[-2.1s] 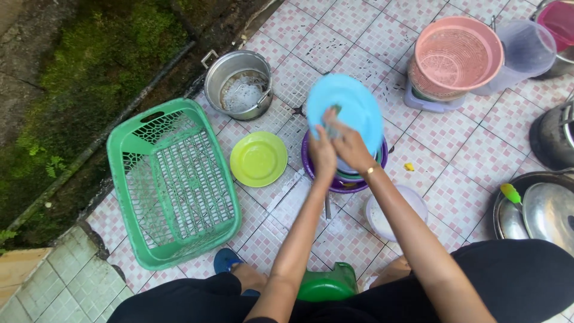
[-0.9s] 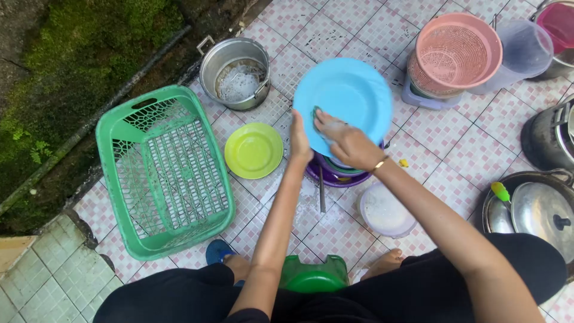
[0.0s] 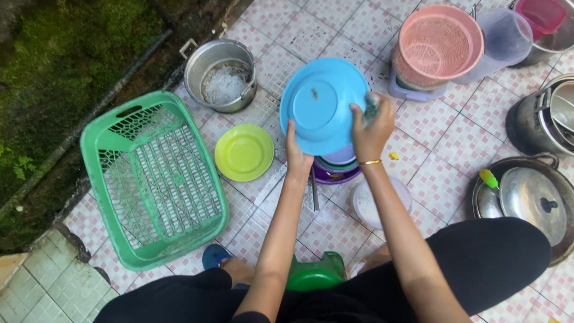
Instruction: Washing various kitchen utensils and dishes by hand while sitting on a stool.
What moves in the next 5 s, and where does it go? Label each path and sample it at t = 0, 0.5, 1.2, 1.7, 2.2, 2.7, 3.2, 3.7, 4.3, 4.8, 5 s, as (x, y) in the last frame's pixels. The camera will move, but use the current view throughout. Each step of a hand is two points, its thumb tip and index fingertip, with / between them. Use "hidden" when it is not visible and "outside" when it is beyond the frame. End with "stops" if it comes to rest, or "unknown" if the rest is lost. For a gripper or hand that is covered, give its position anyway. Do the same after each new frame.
blue plastic plate: (325, 105) (323, 104) (339, 140) (332, 137) (236, 146) (244, 148) stops
green scouring pad: (370, 109) (369, 76) (369, 109) (370, 141) (351, 193) (356, 194) (361, 184) (357, 184) (362, 134) (324, 136) (329, 133)
small lavender bowl: (339, 153) (339, 153) (339, 153) (339, 153) (339, 153) (339, 153) (339, 153) (336, 134) (343, 139) (304, 140) (296, 154)
left hand: (289, 123)/(301, 113) (291, 117)/(303, 119) (315, 133)/(324, 142) (302, 130)/(307, 148) (251, 145)/(248, 144) (296, 160)/(293, 151) (328, 149)/(309, 134) (320, 144)/(312, 140) (329, 152)/(322, 147) (312, 126)/(309, 116) (316, 134)/(313, 121)
right hand: (350, 108)/(367, 98) (335, 102)/(337, 83) (359, 123)/(359, 110) (375, 150)/(371, 143) (348, 191)/(357, 192) (352, 185)/(361, 187) (356, 180)/(362, 183) (355, 183)/(359, 183) (363, 137)/(375, 127) (319, 138)/(318, 129) (335, 134)/(337, 123)

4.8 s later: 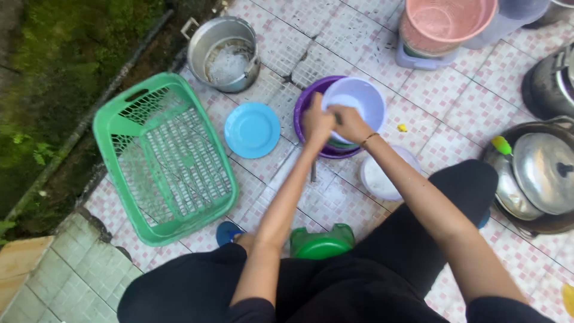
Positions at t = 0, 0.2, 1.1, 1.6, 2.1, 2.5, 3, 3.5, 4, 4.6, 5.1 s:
green scouring pad: (337, 118) (343, 115) (372, 99) (375, 106) (344, 120) (370, 75) (360, 74) (373, 77) (369, 84) (361, 117) (340, 134)
small lavender bowl: (354, 108) (357, 114) (346, 103) (345, 92) (337, 75) (352, 91) (354, 102) (339, 97) (342, 101) (338, 99) (325, 93)
left hand: (325, 108)/(322, 98) (330, 116)/(326, 102) (312, 89)/(326, 106) (312, 93)/(325, 82) (302, 81)/(318, 69) (323, 78)/(336, 71) (322, 88)/(336, 80) (306, 93)/(320, 83) (311, 101)/(325, 91) (306, 101)/(319, 91) (301, 101)/(306, 91)
right hand: (333, 120)/(331, 110) (349, 116)/(351, 103) (359, 122)/(358, 108) (359, 99)/(372, 95) (349, 102)/(351, 99) (367, 51)/(365, 49) (345, 67)/(341, 59) (354, 75)/(355, 68) (355, 81)/(357, 76) (359, 100)/(364, 85) (343, 115)/(351, 96)

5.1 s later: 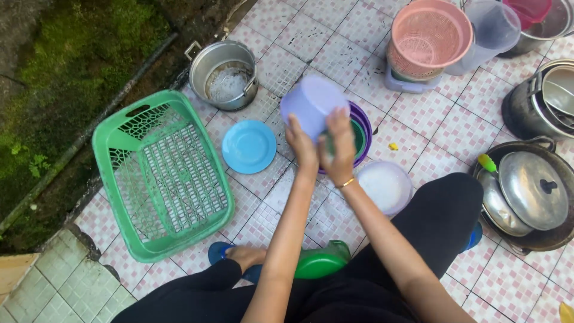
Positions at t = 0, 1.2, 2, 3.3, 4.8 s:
green scouring pad: (329, 144) (366, 188) (368, 185) (358, 115) (367, 88)
small lavender bowl: (315, 108) (249, 144) stops
small green colander: (350, 137) (350, 137) (343, 137) (373, 131) (343, 102)
left hand: (292, 115)/(297, 105) (323, 140)/(315, 135) (322, 141)/(316, 142) (338, 153)/(330, 123) (304, 125)/(320, 128)
right hand: (332, 126)/(339, 108) (357, 189)/(368, 181) (367, 183)/(370, 182) (351, 119)/(365, 108) (350, 99)/(349, 83)

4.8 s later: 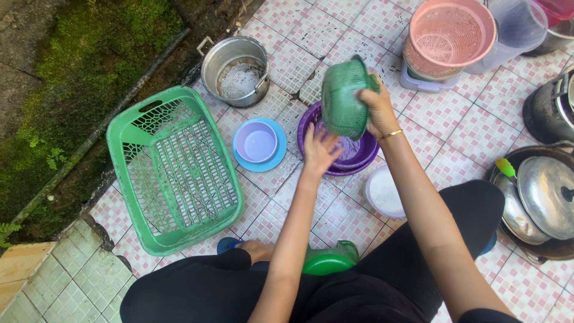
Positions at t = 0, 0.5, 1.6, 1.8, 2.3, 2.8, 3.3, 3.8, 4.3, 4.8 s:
green scouring pad: (373, 85) (378, 108) (328, 108) (355, 83) (374, 168) (370, 178) (373, 178) (373, 181) (374, 176) (371, 186)
small green colander: (347, 99) (318, 109) (344, 115) (343, 119) (270, 137) (254, 136) stops
small purple basin: (344, 139) (344, 139) (344, 139) (344, 139) (344, 139) (344, 139) (347, 132) (349, 134) (346, 117) (318, 119)
left hand: (310, 123)/(326, 126) (296, 114)/(303, 103) (327, 122)/(327, 114) (325, 120)/(333, 113) (282, 129)/(276, 124) (288, 144)/(285, 139) (328, 152)/(320, 156) (340, 140)/(333, 140) (354, 140)/(357, 137) (279, 138)/(277, 131)
right hand: (356, 96)/(355, 80) (358, 106)/(375, 104) (320, 105)/(326, 95) (351, 71)/(351, 72) (384, 149)/(386, 159) (358, 182)/(375, 173) (362, 180)/(377, 175) (361, 182)/(377, 176) (377, 170)/(379, 173) (373, 176)/(374, 181)

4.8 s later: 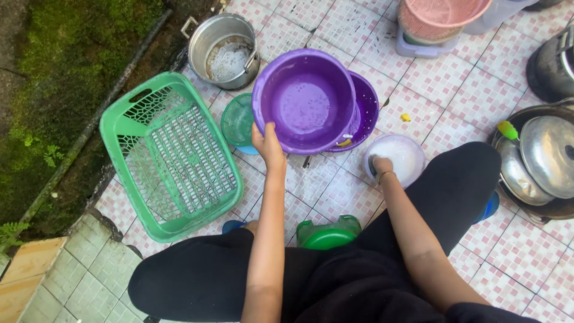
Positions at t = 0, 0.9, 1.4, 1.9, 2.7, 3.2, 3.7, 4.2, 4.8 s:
green scouring pad: (372, 164) (323, 105) (337, 87) (331, 84) (320, 128) (334, 142) (333, 128) (320, 131) (294, 112)
small purple basin: (305, 101) (314, 104) (324, 105) (324, 108) (330, 111) (338, 122) (336, 115) (317, 119) (283, 109)
left hand: (270, 123)/(268, 116) (284, 124)/(282, 116) (298, 128)/(294, 119) (300, 129)/(295, 120) (303, 129)/(300, 123) (312, 131)/(307, 125) (311, 134)/(307, 122) (292, 129)/(288, 126) (262, 124)/(257, 117)
right hand: (374, 154)/(375, 158) (320, 120)/(327, 105) (331, 100)/(330, 87) (333, 93)/(332, 86) (321, 130)/(323, 127) (340, 135)/(343, 136) (337, 133)/(342, 131) (328, 130)/(329, 129) (295, 116)/(298, 111)

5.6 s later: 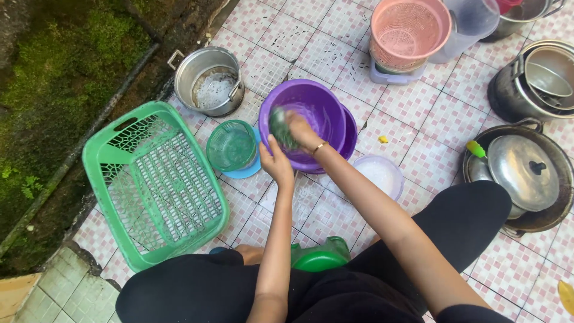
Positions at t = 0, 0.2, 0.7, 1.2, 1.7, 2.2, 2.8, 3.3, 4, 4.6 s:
green scouring pad: (282, 127) (284, 122) (317, 149) (294, 156) (322, 97) (277, 140) (283, 132) (326, 118) (308, 60) (260, 98)
small purple basin: (301, 125) (311, 122) (288, 120) (290, 130) (308, 137) (291, 121) (290, 125) (282, 113) (291, 116) (302, 120)
left hand: (270, 139)/(270, 140) (280, 138)/(282, 141) (260, 147)/(273, 136) (268, 143)/(275, 139) (275, 139)/(285, 141) (260, 144)/(271, 133) (254, 145)/(264, 129) (250, 142)/(261, 125) (252, 139)/(263, 128) (273, 136)/(275, 124)
right hand: (286, 122)/(284, 119) (279, 111)/(282, 116) (313, 115)/(304, 120) (285, 154)/(295, 153) (320, 88)/(320, 97) (284, 141)/(283, 129) (288, 122)/(276, 111) (319, 115)/(319, 101) (310, 65)/(309, 67) (260, 115)/(245, 100)

